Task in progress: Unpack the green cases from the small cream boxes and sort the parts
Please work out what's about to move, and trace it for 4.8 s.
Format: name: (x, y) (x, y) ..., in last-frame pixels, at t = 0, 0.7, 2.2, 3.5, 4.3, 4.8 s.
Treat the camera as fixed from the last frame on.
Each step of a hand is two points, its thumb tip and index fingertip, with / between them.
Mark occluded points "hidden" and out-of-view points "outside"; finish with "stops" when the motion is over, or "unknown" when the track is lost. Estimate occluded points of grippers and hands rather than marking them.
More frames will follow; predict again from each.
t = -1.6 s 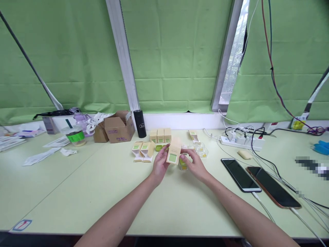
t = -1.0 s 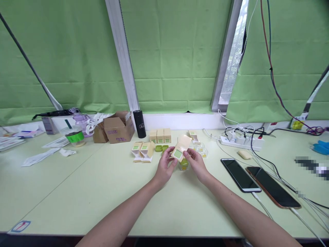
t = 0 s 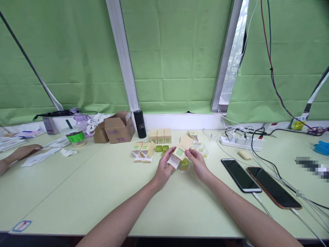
cream cardboard box with green label: (180, 152) (180, 151) (180, 156) (185, 157) (161, 150) (141, 171)
left hand: (178, 162)/(176, 148) (174, 157)/(176, 149) (174, 155)/(172, 152) (173, 162)/(179, 164) (158, 150)/(152, 153) (139, 171)/(132, 176)
right hand: (186, 150)/(184, 153) (186, 150)/(185, 155) (182, 155)/(182, 153) (188, 152)/(188, 149) (189, 150)/(189, 149) (188, 152)/(188, 151)

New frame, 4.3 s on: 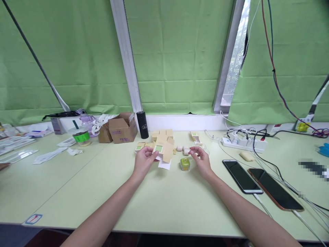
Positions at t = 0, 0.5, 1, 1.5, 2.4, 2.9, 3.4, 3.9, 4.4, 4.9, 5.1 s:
cream cardboard box with green label: (163, 150) (144, 170) (144, 171) (148, 164) (144, 169) stops
green case: (185, 163) (185, 163) (185, 163) (185, 163) (182, 161) (180, 155) (181, 153) (180, 155) (180, 156) (181, 159) (180, 160)
clear plastic cover: (185, 167) (185, 167) (185, 167) (185, 167) (182, 166) (182, 158) (182, 157) (183, 154) (183, 156) (184, 159) (184, 160)
small gold ring clip: hidden hidden hidden hidden hidden (175, 152) (176, 153) (175, 152) (175, 155) (176, 159) (176, 160)
left hand: (161, 150)/(155, 153) (142, 170)/(135, 174) (139, 172)/(135, 177) (149, 169)/(151, 167) (181, 163)/(181, 158) (175, 153)/(177, 153) (176, 156)/(178, 152) (175, 154)/(177, 150) (177, 156)/(176, 154) (177, 158)/(178, 160) (176, 159)/(178, 161)
right hand: (190, 150)/(190, 150) (189, 152)/(189, 152) (189, 153)/(189, 153) (192, 158)/(189, 156) (188, 159)/(185, 159) (185, 157)/(183, 156) (187, 154)/(183, 156) (184, 159)/(188, 151) (182, 162)/(187, 151) (180, 166)/(181, 154) (180, 166)/(180, 154)

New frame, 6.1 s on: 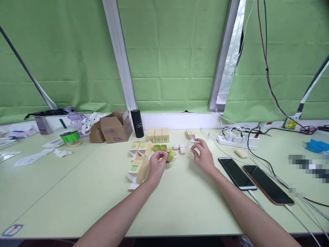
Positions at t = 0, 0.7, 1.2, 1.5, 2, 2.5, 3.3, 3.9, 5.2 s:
green case: (171, 156) (170, 157) (168, 156) (169, 158) (172, 160) (177, 157) (176, 163) stops
left hand: (169, 152)/(168, 155) (170, 153)/(168, 156) (168, 154)/(166, 156) (169, 158)/(168, 158) (173, 160)/(173, 159) (174, 156)/(175, 163) (174, 156)/(174, 155) (176, 158)/(176, 155) (175, 157)/(175, 157)
right hand: (194, 150)/(191, 150) (197, 154)/(193, 153) (187, 157)/(181, 150) (180, 163)/(171, 155) (179, 160)/(174, 155) (181, 154)/(179, 155) (176, 160)/(175, 155) (177, 163)/(174, 154) (178, 161)/(173, 157)

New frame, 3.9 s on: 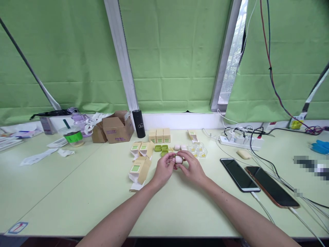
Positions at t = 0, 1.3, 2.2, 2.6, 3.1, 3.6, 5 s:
green case: (177, 164) (177, 163) (176, 156) (172, 154) (170, 151) (167, 150) (164, 149)
white earbud case: (178, 159) (179, 158) (180, 156) (193, 147) (190, 147) (186, 146) (177, 151)
left hand: (177, 158)/(177, 155) (177, 157)/(177, 157) (180, 159)/(177, 154) (174, 156)/(171, 150) (171, 153)/(167, 147) (168, 151)/(164, 146) (165, 150)/(161, 145)
right hand: (178, 163)/(176, 155) (180, 161)/(175, 157) (180, 156)/(178, 155) (197, 145)/(192, 148) (193, 146)/(191, 146) (184, 150)/(186, 141) (180, 153)/(176, 148)

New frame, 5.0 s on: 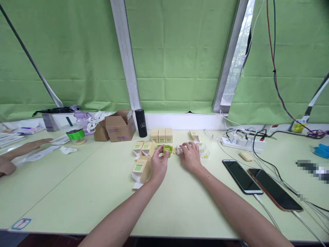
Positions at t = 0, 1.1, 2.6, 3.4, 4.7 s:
green case: (168, 149) (182, 155) (183, 157) (181, 158) (180, 159)
left hand: (169, 150)/(165, 145) (183, 159)/(179, 157) (178, 157)/(179, 154) (178, 158)/(178, 157) (180, 163)/(182, 154)
right hand: (183, 154)/(179, 148) (182, 161)/(184, 151) (180, 162)/(181, 151) (180, 163)/(179, 152) (186, 159)/(181, 159)

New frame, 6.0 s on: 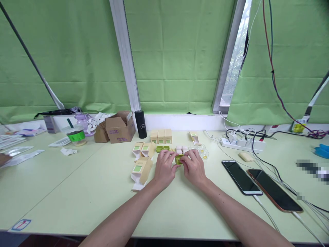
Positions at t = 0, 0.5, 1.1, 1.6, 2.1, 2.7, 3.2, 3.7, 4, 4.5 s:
green case: (178, 159) (178, 159) (165, 148) (163, 148) (163, 147) (163, 148) (163, 147) (163, 147) stops
small gold ring clip: (180, 158) (180, 158) (179, 156) (171, 153) stops
left hand: (179, 164)/(180, 154) (178, 163)/(180, 154) (167, 152)/(163, 145) (165, 151)/(160, 144) (164, 151)/(160, 145) (165, 151)/(161, 145) (165, 151)/(161, 145) (162, 147)/(160, 145) (162, 147)/(164, 151) (164, 146)/(165, 150)
right hand: (184, 160)/(180, 161) (184, 160)/(180, 162) (184, 155)/(180, 157) (173, 152)/(172, 153) (172, 153)/(171, 153) (174, 153)/(173, 154) (172, 153)/(171, 153) (174, 156)/(172, 155) (174, 171)/(173, 170) (174, 172)/(173, 172)

